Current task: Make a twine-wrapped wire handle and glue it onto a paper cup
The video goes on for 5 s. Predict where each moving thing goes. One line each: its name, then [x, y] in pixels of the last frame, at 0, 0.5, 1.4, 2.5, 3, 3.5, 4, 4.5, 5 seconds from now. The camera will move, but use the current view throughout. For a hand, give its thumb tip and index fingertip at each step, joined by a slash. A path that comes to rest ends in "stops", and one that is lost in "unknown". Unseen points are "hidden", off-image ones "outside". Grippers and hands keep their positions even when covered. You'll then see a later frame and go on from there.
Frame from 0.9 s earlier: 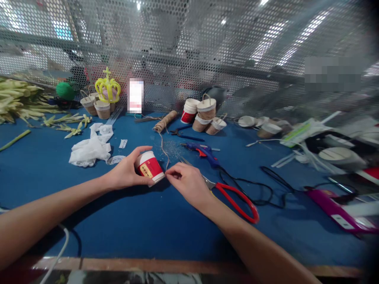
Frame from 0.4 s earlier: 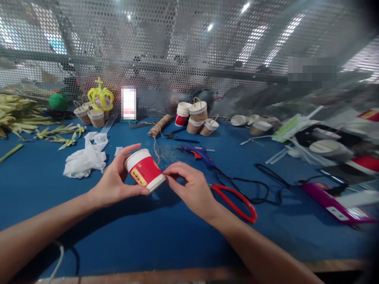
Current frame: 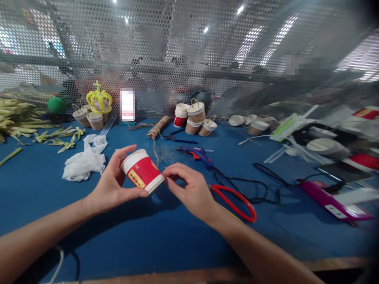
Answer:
red and white paper cup: [143, 172] [142, 171] [145, 171] [146, 172] [140, 195] [143, 189] stops
jute twine strand: [155, 153] [155, 153] [155, 150] [155, 151] [153, 158] [148, 158] stops
left hand: [146, 194]/[135, 147] [146, 193]/[135, 146] [150, 191]/[134, 155] [147, 193]/[135, 159] [140, 207]/[155, 169] [143, 204]/[154, 174] [143, 199]/[152, 170] stops
right hand: [166, 177]/[163, 179] [167, 176]/[164, 178] [169, 173]/[163, 172] [171, 172]/[165, 172] [165, 189]/[155, 185] [163, 179]/[159, 181] [159, 184]/[158, 190] [159, 185]/[159, 192] [159, 185]/[160, 193]

